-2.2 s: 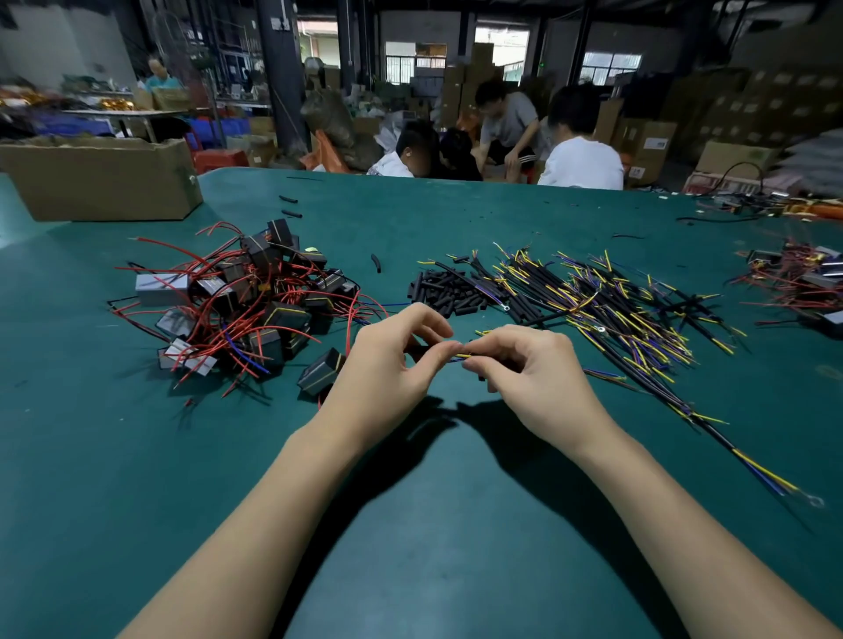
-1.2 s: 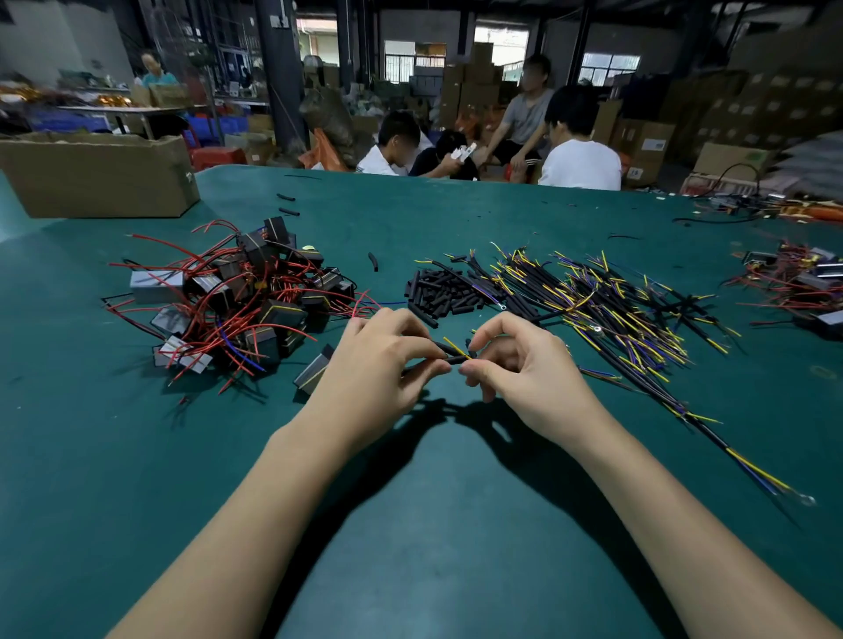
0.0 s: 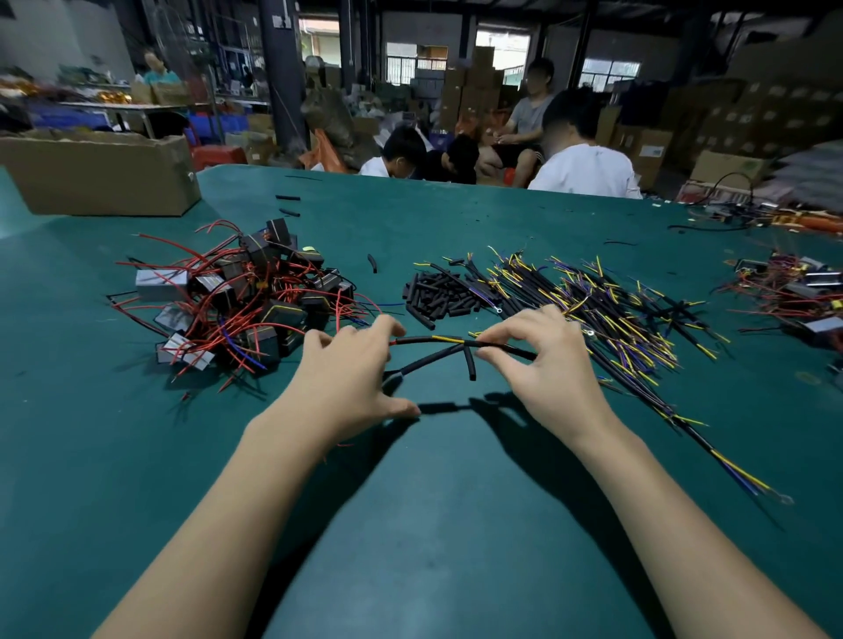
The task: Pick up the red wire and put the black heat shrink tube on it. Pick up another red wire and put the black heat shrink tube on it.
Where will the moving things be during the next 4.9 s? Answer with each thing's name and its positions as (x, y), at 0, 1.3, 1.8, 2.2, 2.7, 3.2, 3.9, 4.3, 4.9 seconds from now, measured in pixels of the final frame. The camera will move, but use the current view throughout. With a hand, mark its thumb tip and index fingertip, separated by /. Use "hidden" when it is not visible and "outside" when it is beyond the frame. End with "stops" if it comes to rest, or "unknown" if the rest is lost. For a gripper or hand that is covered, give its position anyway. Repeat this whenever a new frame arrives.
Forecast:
two-module harness with black sleeved cable: (395, 373) (35, 464) (19, 435) stops
pair of black modules with red wires: hidden hidden (253, 231) (271, 181) (365, 201) (438, 360) (409, 407) (410, 400) (415, 409)
left hand: (425, 402)/(401, 329) outside/(31, 436) (191, 355)/(184, 325) (264, 346)/(257, 307) (289, 260)/(284, 241) (420, 305)/(432, 330) (418, 319)/(438, 312) (358, 294)/(371, 270) (448, 337)/(445, 310)
right hand: (474, 351)/(475, 347) (121, 353)/(128, 363) (227, 233)/(265, 259) (261, 171)/(264, 184) (445, 165)/(434, 179) (491, 334)/(480, 345) (436, 330)/(431, 317) (446, 304)/(456, 303) (436, 315)/(444, 314)

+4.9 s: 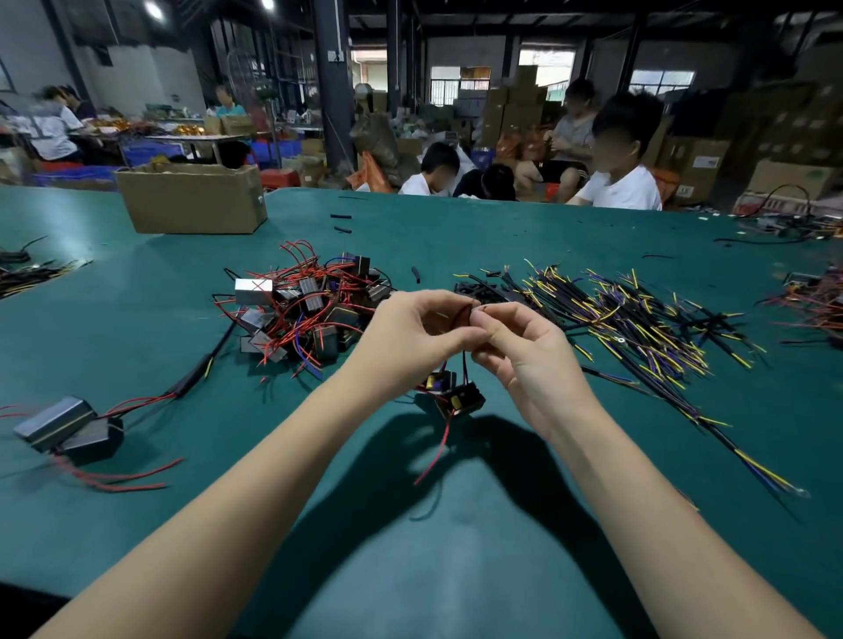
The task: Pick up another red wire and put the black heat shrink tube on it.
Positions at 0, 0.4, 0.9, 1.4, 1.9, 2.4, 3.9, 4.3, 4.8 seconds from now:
pair of black modules with red wires: (452, 393) (438, 348) (422, 377) (418, 371) (419, 378) (423, 386) (412, 376) stops
long black heat shrink tube: hidden hidden hidden hidden hidden hidden (533, 300) (508, 308) (503, 312)
left hand: (481, 333)/(479, 310) (384, 280)/(400, 277) (456, 310)/(473, 324) (444, 317)/(454, 341) (453, 318)/(458, 337) (482, 348)/(492, 360) (459, 327)/(473, 324) (466, 328)/(475, 320) (470, 330)/(480, 319)
right hand: (472, 315)/(478, 313) (521, 323)/(523, 327) (483, 351)/(492, 355) (487, 343)/(488, 357) (495, 345)/(488, 353) (492, 340)/(487, 339) (535, 301)/(532, 293) (511, 309)/(516, 309) (504, 314)/(512, 314)

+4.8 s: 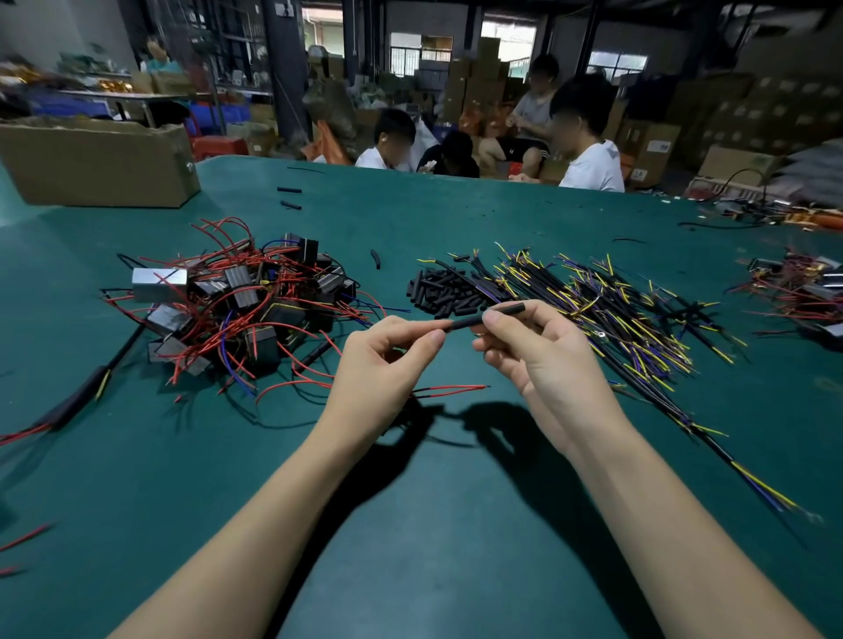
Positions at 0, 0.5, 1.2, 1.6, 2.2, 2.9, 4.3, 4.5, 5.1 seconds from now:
long black heat shrink tube: (485, 316) (477, 331) (461, 341) (462, 342) (441, 347) (452, 353) (433, 368) (431, 367) (412, 364)
left hand: (442, 333)/(453, 320) (460, 343)/(446, 341) (448, 338)/(452, 340) (449, 343)/(476, 329) (451, 335)/(444, 353) (427, 371)/(430, 362) (463, 382)/(465, 382) (463, 374)/(463, 381) (457, 362)/(454, 370)
right hand: (483, 314)/(493, 314) (461, 336)/(471, 335) (445, 350)/(446, 349) (472, 327)/(466, 331) (449, 346)/(444, 342) (476, 335)/(475, 337) (469, 332)/(458, 344) (469, 331)/(457, 338) (478, 351)/(477, 350)

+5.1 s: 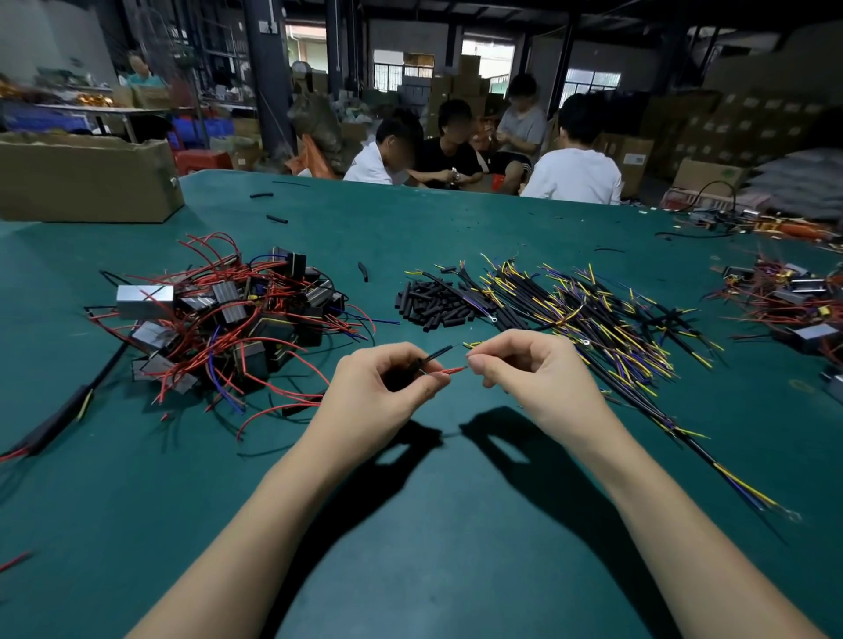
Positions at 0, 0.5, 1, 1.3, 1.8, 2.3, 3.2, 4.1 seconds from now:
pair of black modules with red wires: (366, 399) (370, 398) (357, 392) (355, 389) (352, 387) (356, 394) (360, 395) (364, 401)
long black heat shrink tube: (403, 375) (409, 373) (382, 360) (379, 359) (371, 355) (382, 361) (386, 363) (399, 369)
short black heat shrink tube: hidden hidden hidden hidden (401, 278) (481, 347) (471, 350) (446, 369)
left hand: (447, 373)/(445, 381) (451, 370)/(454, 368) (414, 348)/(420, 354) (412, 342)/(415, 352) (406, 338)/(409, 348) (417, 351)/(421, 357) (422, 355)/(425, 361) (430, 379)/(427, 372)
right hand: (467, 361)/(467, 360) (469, 363)/(470, 366) (433, 282)/(428, 287) (419, 286)/(424, 286) (398, 282)/(408, 289) (497, 332)/(496, 343) (485, 336)/(494, 347) (433, 370)/(438, 377)

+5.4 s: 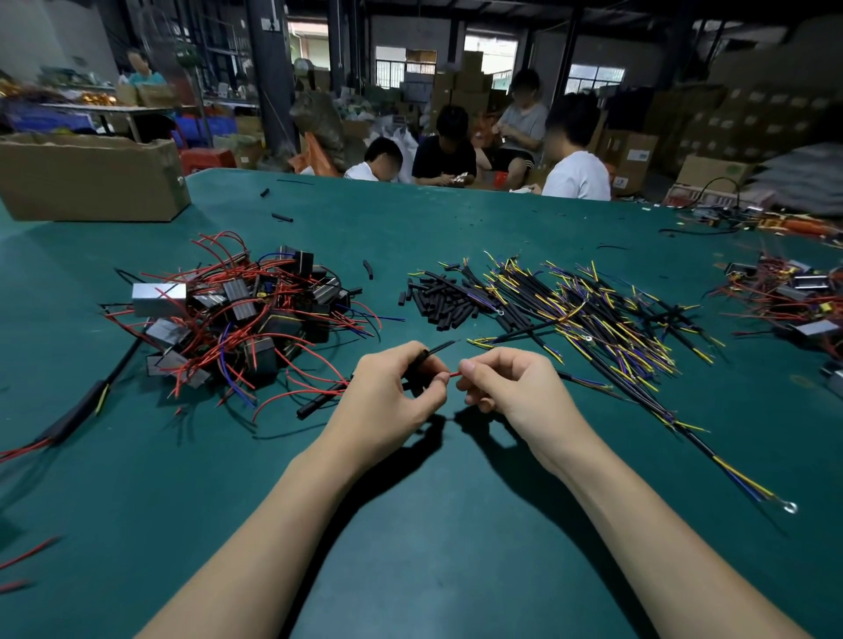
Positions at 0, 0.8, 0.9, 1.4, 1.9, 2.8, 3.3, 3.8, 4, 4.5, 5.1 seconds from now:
long black heat shrink tube: (414, 366) (405, 359) (405, 359) (409, 368) (412, 367) (412, 371) (411, 369) (412, 369) (414, 368) (413, 367) (397, 357)
black sleeved cable with yellow leads: hidden hidden hidden hidden (594, 356) (557, 354) (552, 355) hidden hidden hidden hidden
black sleeved cable with yellow and purple leads: (524, 332) (524, 332) (524, 332) (524, 332) (524, 332) (524, 332) (524, 332) (524, 332) (531, 330) (570, 245) (512, 368)
left hand: (442, 377)/(446, 379) (436, 367)/(439, 373) (436, 367)/(439, 375) (439, 374)/(443, 382) (435, 365)/(446, 364) (436, 364)/(446, 368) (436, 366)/(445, 368) (437, 367)/(446, 368) (437, 365)/(445, 368) (437, 366)/(443, 369) (440, 336)/(442, 350)
right hand: (460, 363)/(459, 376) (473, 362)/(456, 353) (471, 360)/(460, 356) (475, 368)/(468, 377) (587, 329)/(575, 339) (531, 332)/(531, 344) (541, 350)/(545, 360) (607, 321)/(601, 323) (542, 319)/(532, 309) (561, 242)/(560, 242) (475, 349)/(473, 370)

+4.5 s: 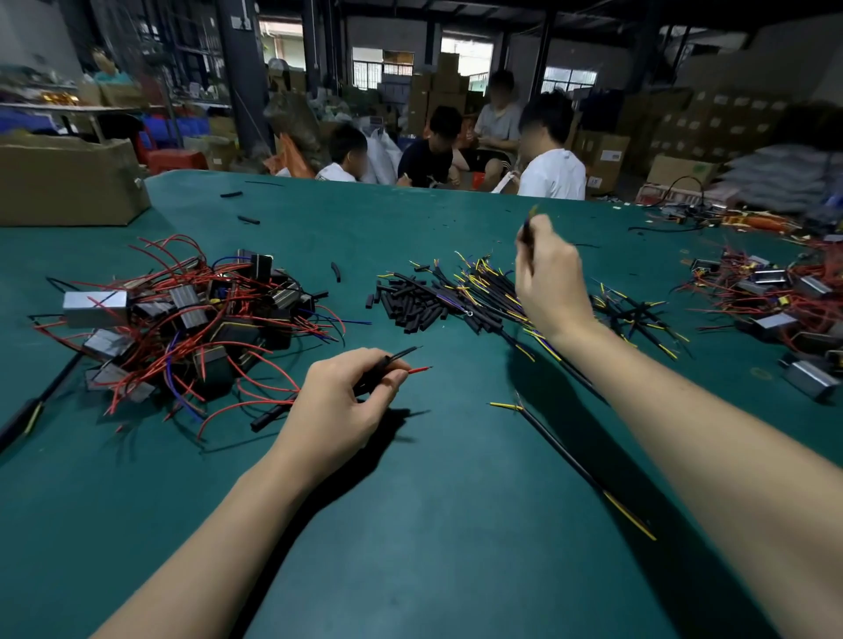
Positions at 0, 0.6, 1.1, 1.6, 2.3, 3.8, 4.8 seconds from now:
long black heat shrink tube: (374, 373) (353, 363) (364, 367) (357, 363) (361, 369) (377, 382) (377, 378)
black sleeved cable with yellow and purple leads: (529, 244) (457, 382) (462, 387) (459, 387) (460, 413) (488, 425) (479, 416)
left hand: (399, 371)/(405, 374) (398, 340)/(400, 355) (415, 353)/(406, 377) (408, 346)/(405, 362) (406, 357)/(410, 373) (442, 389)/(435, 395) (423, 364)/(424, 363)
right hand: (525, 240)/(524, 240) (435, 352)/(434, 374) (426, 362)/(423, 371) (430, 361)/(430, 360) (420, 371)/(423, 379) (443, 359)/(443, 373) (428, 380)/(438, 372)

